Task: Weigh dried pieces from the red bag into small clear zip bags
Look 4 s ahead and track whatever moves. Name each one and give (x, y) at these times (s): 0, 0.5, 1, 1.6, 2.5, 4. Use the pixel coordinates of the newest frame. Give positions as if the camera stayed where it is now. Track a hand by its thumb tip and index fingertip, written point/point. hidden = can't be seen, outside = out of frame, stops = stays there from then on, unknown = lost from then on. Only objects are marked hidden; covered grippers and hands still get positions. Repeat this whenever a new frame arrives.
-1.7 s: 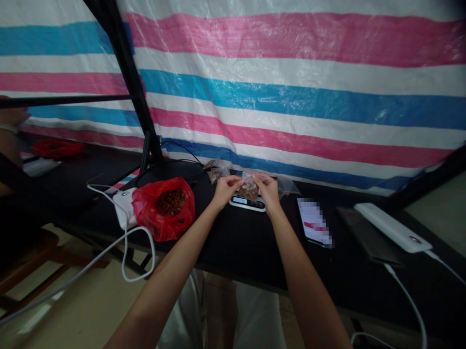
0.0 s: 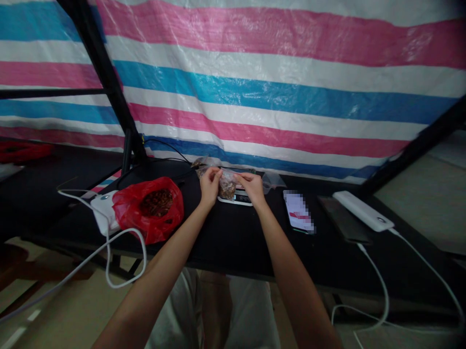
left hand: (222, 171)/(222, 173) (223, 171)/(223, 172) (222, 171)/(222, 173) (225, 171)/(224, 172) (224, 172)/(225, 174) (231, 177)/(231, 178)

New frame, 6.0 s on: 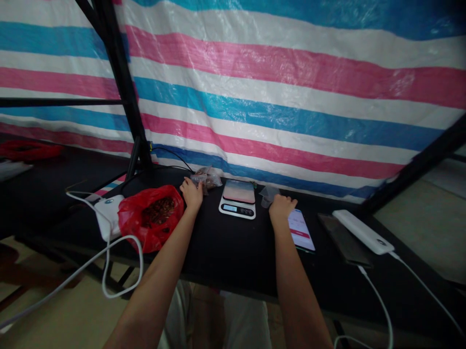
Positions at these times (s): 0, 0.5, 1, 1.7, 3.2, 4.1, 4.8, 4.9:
second clear zip bag: hidden (273, 193) (234, 190) (234, 189) (236, 187) (238, 194) (234, 192) (233, 193)
left hand: (200, 182)/(185, 177) (196, 181)/(198, 176) (236, 194)/(233, 194) (231, 192)/(232, 191) (234, 195)/(232, 198) (237, 202)/(244, 187) (239, 203)/(237, 182) (238, 201)/(236, 182)
right hand: (279, 201)/(276, 201) (277, 197)/(277, 198) (236, 188)/(234, 186) (239, 192)/(237, 184) (246, 191)/(242, 189) (240, 193)/(237, 191) (240, 189)/(238, 188) (234, 191)/(234, 192)

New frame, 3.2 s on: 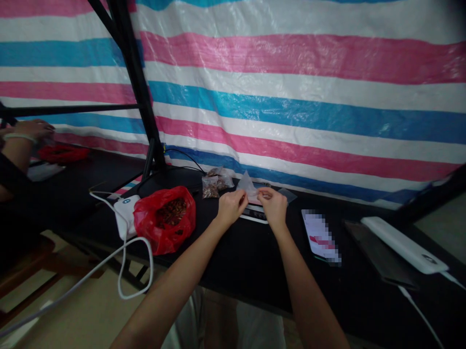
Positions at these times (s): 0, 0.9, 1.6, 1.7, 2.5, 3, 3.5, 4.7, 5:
dark smartphone with charging cable: (379, 254) (379, 254) (379, 254) (379, 254) (379, 254) (379, 254) (379, 254) (348, 268) (349, 269)
left hand: (246, 197)/(244, 200) (249, 204)/(257, 189) (252, 205)/(249, 183) (250, 204)/(248, 183) (248, 200)/(248, 186) (258, 190)/(256, 179) (254, 185)/(250, 173) (243, 183)/(243, 180) (243, 183)/(242, 180)
right hand: (258, 193)/(255, 191) (252, 195)/(249, 193) (252, 190)/(250, 189) (246, 193)/(246, 194) (246, 193)/(248, 194) (269, 184)/(266, 180) (385, 282)/(448, 283) (338, 292)/(373, 286) (418, 312)/(392, 286)

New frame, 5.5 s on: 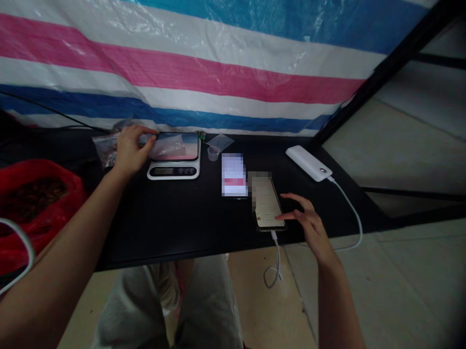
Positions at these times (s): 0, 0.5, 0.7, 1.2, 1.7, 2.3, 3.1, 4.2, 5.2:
right hand: (294, 210)/(277, 216) (289, 212)/(274, 218) (289, 212)/(274, 217) (288, 212)/(274, 217) (285, 210)/(267, 208) (289, 205)/(270, 210) (291, 203)/(274, 216) (286, 200)/(270, 201) (294, 196)/(282, 193)

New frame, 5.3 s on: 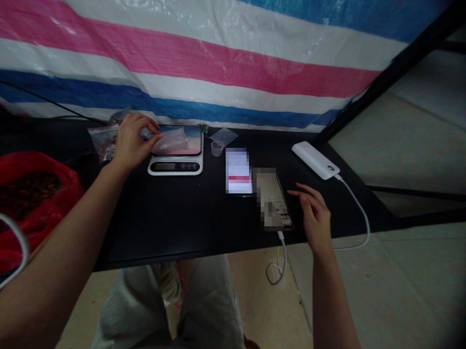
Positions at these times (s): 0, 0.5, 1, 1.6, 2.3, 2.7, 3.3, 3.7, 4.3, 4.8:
second clear zip bag: (169, 140) (170, 141) (170, 140) (168, 138) (172, 137) (175, 138) (101, 141) outside outside outside
dark smartphone with charging cable: (272, 199) (273, 198) (274, 196) (301, 170) (290, 177) stops
small clear plastic cup: (217, 148) (217, 148) (217, 148) (217, 148) (217, 148) (217, 148) (195, 140) (30, 183) (32, 193) (31, 199)
left hand: (164, 134)/(157, 135) (161, 131)/(155, 128) (164, 133)/(158, 136) (170, 140)/(161, 118) (178, 145)/(169, 119) (184, 149)/(177, 123) (105, 154)/(132, 124) outside outside unknown
right hand: (304, 195)/(290, 190) (263, 235)/(308, 211) (268, 224)/(303, 204) (297, 189)/(328, 169) (216, 150)/(223, 137) (214, 151)/(220, 142) (191, 144)/(193, 133) (31, 191)/(8, 180) (23, 197)/(33, 187) (20, 198)/(27, 190)

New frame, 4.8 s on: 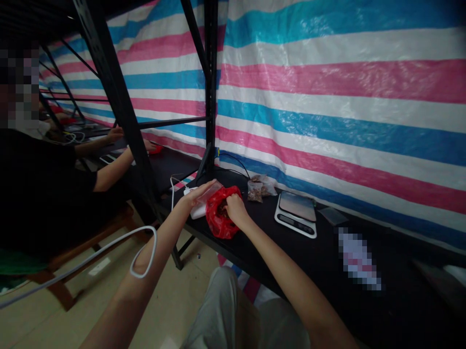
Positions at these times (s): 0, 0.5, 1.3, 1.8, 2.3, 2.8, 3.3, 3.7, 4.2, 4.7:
second clear zip bag: (205, 192) (207, 192) (206, 187) (254, 213) (304, 195) (312, 198) (307, 194) (308, 193) (298, 204) (298, 204)
small clear plastic cup: (224, 207) (231, 205) (228, 207) (264, 205) (312, 203) (327, 195) (320, 189) (324, 189) (291, 210) (241, 207)
right hand: (227, 205)/(227, 203) (233, 203)/(232, 202) (222, 210)/(224, 205) (245, 218)/(241, 209) (308, 209)/(305, 198) (328, 201)/(327, 192) (321, 195)/(314, 187) (326, 193)/(319, 186) (290, 215)/(287, 202) (242, 212)/(241, 207)

